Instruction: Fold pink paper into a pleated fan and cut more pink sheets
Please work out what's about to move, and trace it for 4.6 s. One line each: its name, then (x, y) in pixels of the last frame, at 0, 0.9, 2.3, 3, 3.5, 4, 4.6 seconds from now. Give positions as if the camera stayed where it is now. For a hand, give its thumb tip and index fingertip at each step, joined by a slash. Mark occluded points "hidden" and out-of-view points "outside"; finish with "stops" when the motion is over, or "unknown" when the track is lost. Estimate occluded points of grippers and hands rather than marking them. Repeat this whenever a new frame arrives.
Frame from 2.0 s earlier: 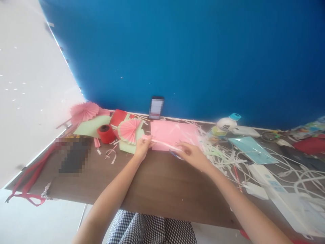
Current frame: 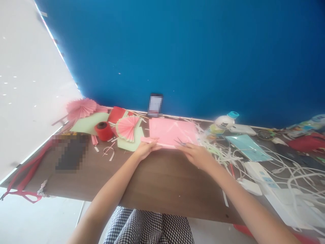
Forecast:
folded pink paper strip: (161, 144) (156, 142) (147, 142) (149, 140) (153, 143) (154, 143) (150, 141)
thin tape roll: (183, 145) (183, 146) hidden (164, 152) (164, 155) (165, 154) (171, 152)
left hand: (157, 140)/(159, 138) (163, 144)/(162, 141) (161, 144)/(158, 141) (159, 141)/(160, 139) (164, 146)/(164, 145) (160, 144)/(159, 145) (159, 143)/(158, 141)
right hand: (187, 150)/(176, 147) (178, 153)/(171, 144) (166, 147)/(164, 144) (168, 148)/(165, 142) (174, 148)/(173, 137) (172, 145)/(172, 155) (170, 148)/(174, 158)

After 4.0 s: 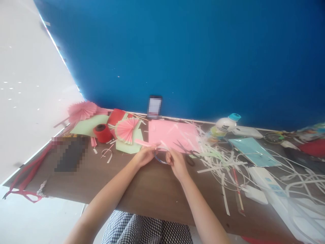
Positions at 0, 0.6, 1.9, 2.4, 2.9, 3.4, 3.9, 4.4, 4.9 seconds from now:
folded pink paper strip: (150, 145) (147, 143) (162, 147) (165, 148) (163, 149) (162, 151) stops
left hand: (156, 147)/(156, 148) (155, 146)/(155, 144) (157, 145)/(158, 144) (158, 147)/(160, 148) (162, 151)/(166, 149) (163, 154)/(167, 148) (160, 156)/(166, 148) (160, 156)/(167, 147) (160, 155)/(165, 146)
right hand: (168, 148)/(169, 158) (167, 151)/(170, 161) (177, 146)/(176, 149) (176, 146)/(181, 143) (166, 152)/(161, 150) (165, 154)/(160, 151) (163, 156)/(159, 154) stops

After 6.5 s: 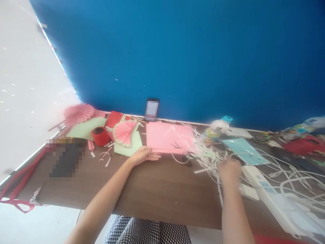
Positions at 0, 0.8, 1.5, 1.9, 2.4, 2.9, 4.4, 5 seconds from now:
folded pink paper strip: (159, 150) (159, 152) (158, 152) (156, 151) (155, 149) stops
left hand: (155, 149)/(153, 152) (154, 149)/(158, 149) (154, 148)/(158, 150) (153, 148)/(157, 148) (153, 147)/(156, 147) (153, 145)/(154, 147) stops
right hand: (223, 158)/(223, 153) (165, 153)/(161, 152) (165, 154)/(161, 155) (163, 153)/(160, 154) (161, 153)/(156, 151) (161, 153)/(156, 150) (161, 157)/(154, 151) (159, 153)/(157, 155)

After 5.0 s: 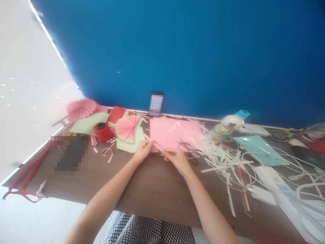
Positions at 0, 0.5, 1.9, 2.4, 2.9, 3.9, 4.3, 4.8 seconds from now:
left hand: (156, 139)/(158, 143) (160, 144)/(160, 144) (144, 132)/(149, 132) (158, 141)/(161, 141) (162, 146)/(163, 144) (161, 145)/(164, 150) (154, 139)/(157, 137) (142, 132)/(146, 131)
right hand: (163, 151)/(161, 152) (166, 148)/(163, 152) (167, 150)/(164, 154) (167, 149)/(164, 153) (162, 152)/(161, 155) (161, 151)/(159, 158) (159, 153)/(157, 156) (165, 152)/(162, 158)

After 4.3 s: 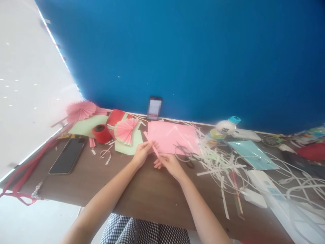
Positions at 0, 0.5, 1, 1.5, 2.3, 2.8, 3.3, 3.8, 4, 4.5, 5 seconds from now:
folded pink paper strip: (154, 148) (151, 151) (149, 165) (149, 167) (146, 174) (145, 173) (145, 170) stops
thin tape roll: (182, 152) (182, 152) hidden hidden (171, 154) (165, 152) (160, 149) (162, 152) stops
left hand: (152, 141)/(154, 140) (140, 134)/(144, 134) (155, 145)/(156, 142) (158, 148)/(160, 144) (168, 161)/(168, 162) (164, 154)/(165, 152) (158, 146)/(159, 146) (158, 146)/(159, 145) (158, 147)/(160, 145) (158, 147)/(159, 147) (161, 153)/(161, 146)
right hand: (157, 156)/(154, 159) (162, 154)/(159, 161) (190, 147)/(188, 148) (199, 143)/(195, 146) (168, 153)/(168, 150) (209, 147)/(208, 145) (178, 148)/(173, 143) (167, 152)/(166, 147) (170, 150)/(168, 144) (169, 151)/(168, 149) (168, 150)/(170, 149)

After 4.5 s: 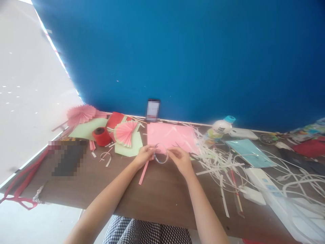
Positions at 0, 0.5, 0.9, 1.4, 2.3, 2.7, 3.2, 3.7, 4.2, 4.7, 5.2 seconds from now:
folded pink paper strip: (145, 169) (143, 169) (140, 173) (140, 173) (140, 172) (141, 172) (140, 168) (151, 174) (148, 162) (151, 163) (152, 163)
thin tape roll: (161, 154) (162, 152) (162, 151) (155, 146) (154, 146) (153, 145) (149, 144) (170, 153) (185, 152) stops
left hand: (157, 148)/(158, 148) (160, 153)/(160, 147) (161, 157)/(162, 159) (156, 152)/(160, 152) (154, 151)/(158, 150) (153, 150)/(158, 150) (149, 146)/(153, 148) (161, 156)/(166, 148) (158, 150)/(161, 150) (161, 157)/(165, 158) (162, 156)/(165, 159)
right hand: (168, 152)/(167, 150) (167, 151)/(169, 149) (167, 150)/(167, 151) (167, 150)/(167, 151) (169, 151)/(168, 154) (169, 151)/(167, 154) (180, 152)/(175, 151) (177, 147)/(193, 139) (172, 154)/(173, 156) (166, 158)/(167, 160) (164, 157)/(163, 159)

